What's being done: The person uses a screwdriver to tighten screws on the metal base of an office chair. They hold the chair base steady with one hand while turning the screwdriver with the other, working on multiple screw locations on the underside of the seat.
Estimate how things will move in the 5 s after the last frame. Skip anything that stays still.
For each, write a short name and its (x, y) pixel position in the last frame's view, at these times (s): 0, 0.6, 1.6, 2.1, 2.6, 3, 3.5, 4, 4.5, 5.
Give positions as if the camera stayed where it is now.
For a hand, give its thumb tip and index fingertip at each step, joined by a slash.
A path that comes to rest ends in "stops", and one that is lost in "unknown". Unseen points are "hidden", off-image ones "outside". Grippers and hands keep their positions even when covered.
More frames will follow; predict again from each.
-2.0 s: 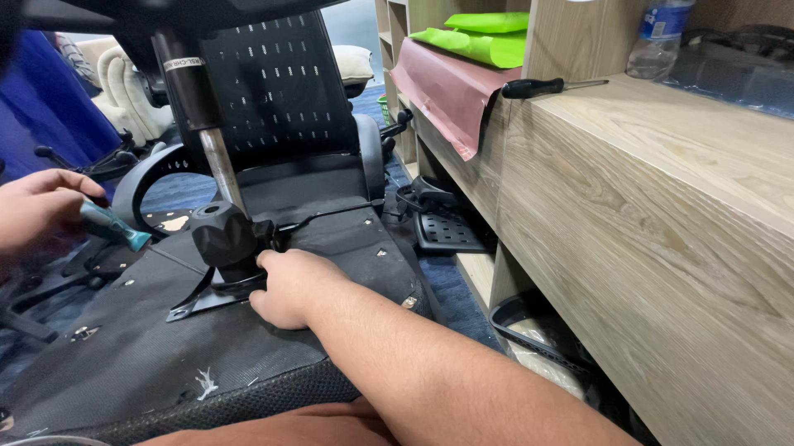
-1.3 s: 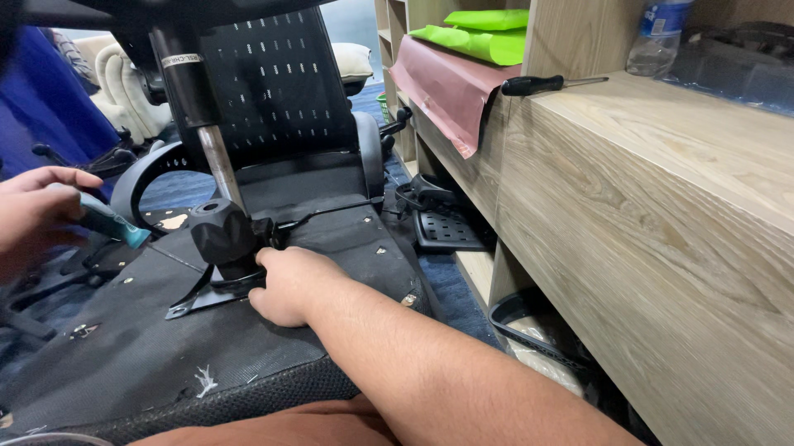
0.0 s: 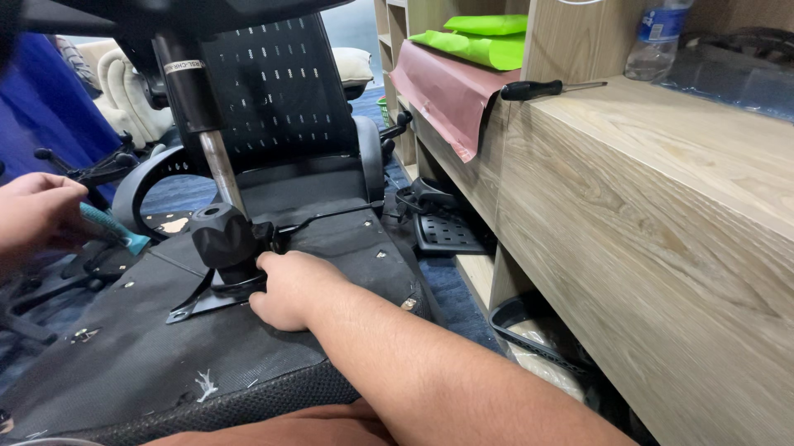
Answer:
teal and gray screwdriver: (124, 235) (126, 229) (125, 234) (128, 231) (130, 228) (137, 226) (143, 224) (152, 219) (171, 206) (173, 205)
left hand: (90, 192)/(93, 203) (79, 197)/(94, 211) (98, 187)/(97, 196) (107, 183)/(108, 188) (95, 184)/(106, 187) (128, 185)/(96, 191) (126, 173)/(96, 191) (141, 175)/(122, 176) (169, 158)/(110, 149) (166, 159)/(157, 160)

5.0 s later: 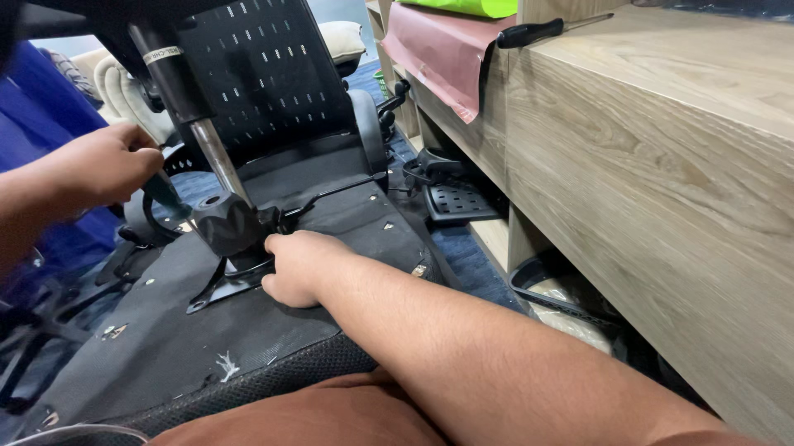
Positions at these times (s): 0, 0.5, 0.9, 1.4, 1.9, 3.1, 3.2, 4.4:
teal and gray screwdriver: (172, 202) (180, 193) (176, 198) (155, 210) (141, 230) (136, 248) (136, 247) (140, 236)
left hand: (157, 156)/(150, 159) (179, 140)/(175, 143) (174, 147)/(154, 145) (138, 162)/(127, 177) (95, 191)/(115, 207) (107, 212)/(106, 248) (112, 220)/(120, 226) (105, 202)/(103, 227)

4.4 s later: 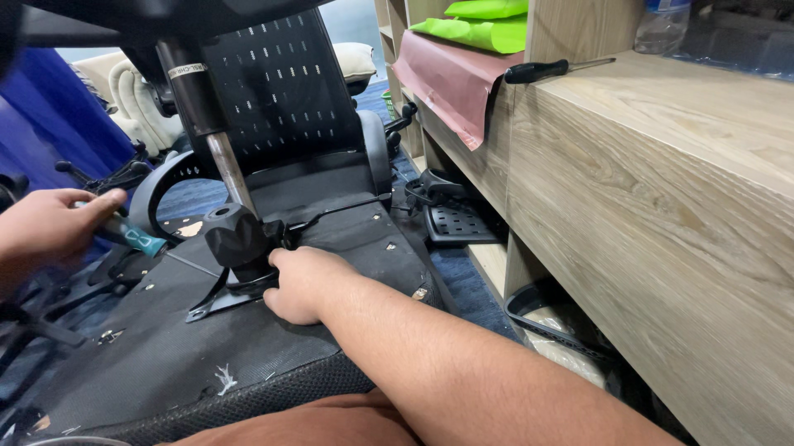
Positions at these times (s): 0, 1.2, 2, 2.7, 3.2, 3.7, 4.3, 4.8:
teal and gray screwdriver: (143, 240) (156, 226) (141, 238) (141, 235) (149, 232) (157, 227) stops
left hand: (112, 206)/(106, 230) (126, 167)/(122, 199) (117, 198)/(125, 202) (119, 182)/(128, 213) (120, 187)/(116, 210) (147, 181)/(142, 193) (127, 173)/(135, 186) (139, 178)/(121, 188)

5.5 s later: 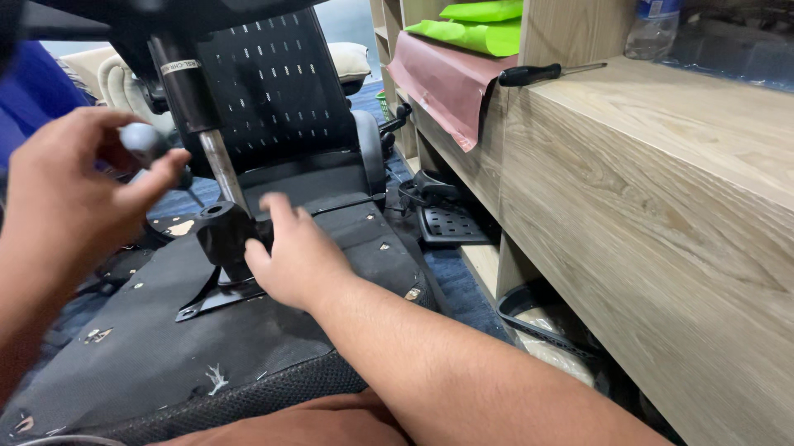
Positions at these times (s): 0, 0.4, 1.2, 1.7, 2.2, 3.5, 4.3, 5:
teal and gray screwdriver: (164, 161) (257, 190) (323, 184) (338, 190) (346, 183) (347, 183) (341, 208) (349, 192)
left hand: (182, 156)/(140, 132) (269, 219)/(225, 146) (254, 256)/(233, 235) (252, 267)/(226, 225) (249, 267)/(228, 227) (303, 282)/(304, 220) (319, 275)/(311, 231) (321, 276)/(310, 231)
right hand: (251, 249)/(268, 200) (262, 218)/(267, 166) (299, 174)/(341, 158) (318, 183)/(353, 168) (333, 166)/(358, 175) (336, 172)/(363, 146) (349, 168)/(373, 163) (338, 172)/(373, 167)

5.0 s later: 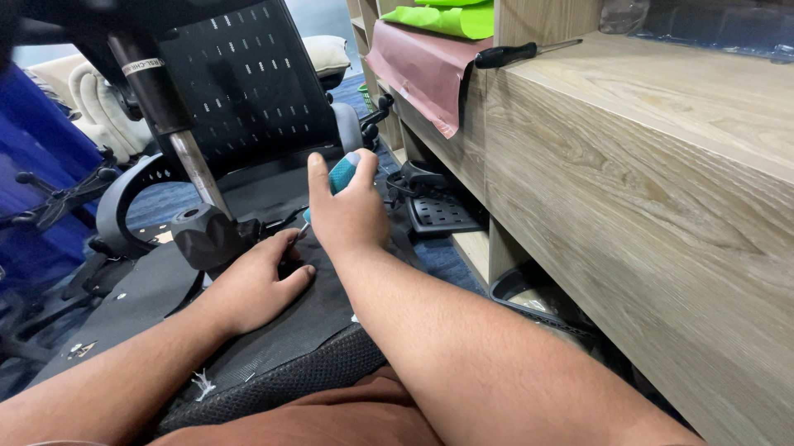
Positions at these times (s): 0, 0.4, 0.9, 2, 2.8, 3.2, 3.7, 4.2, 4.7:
right hand: (319, 167)/(356, 160) (321, 166)/(353, 157) (321, 173)/(357, 161) (317, 175)/(352, 156) (338, 175)/(364, 157) (318, 175)/(345, 148) (325, 175)/(350, 132) (334, 181)/(359, 152) (336, 169)/(365, 155)

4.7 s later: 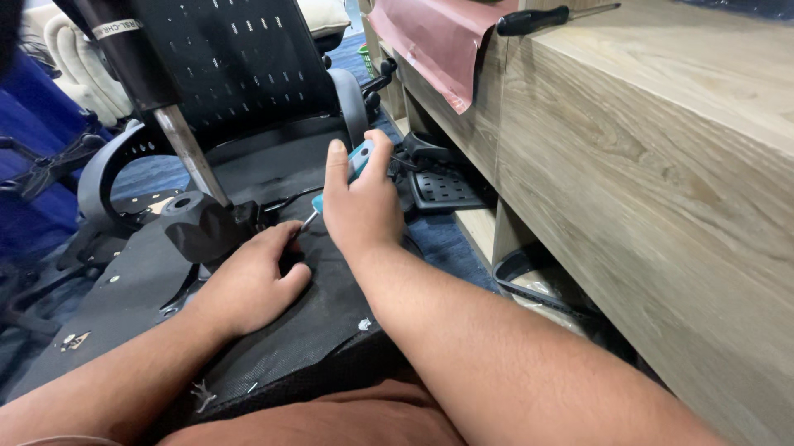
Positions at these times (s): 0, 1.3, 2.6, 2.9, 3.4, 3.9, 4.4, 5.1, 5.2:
right hand: (338, 153)/(368, 137) (337, 144)/(365, 137) (322, 147)/(358, 137) (322, 157)/(348, 128) (334, 150)/(363, 140) (334, 161)/(360, 136) (342, 156)/(354, 127) (344, 153)/(357, 130) (351, 152)/(359, 123)

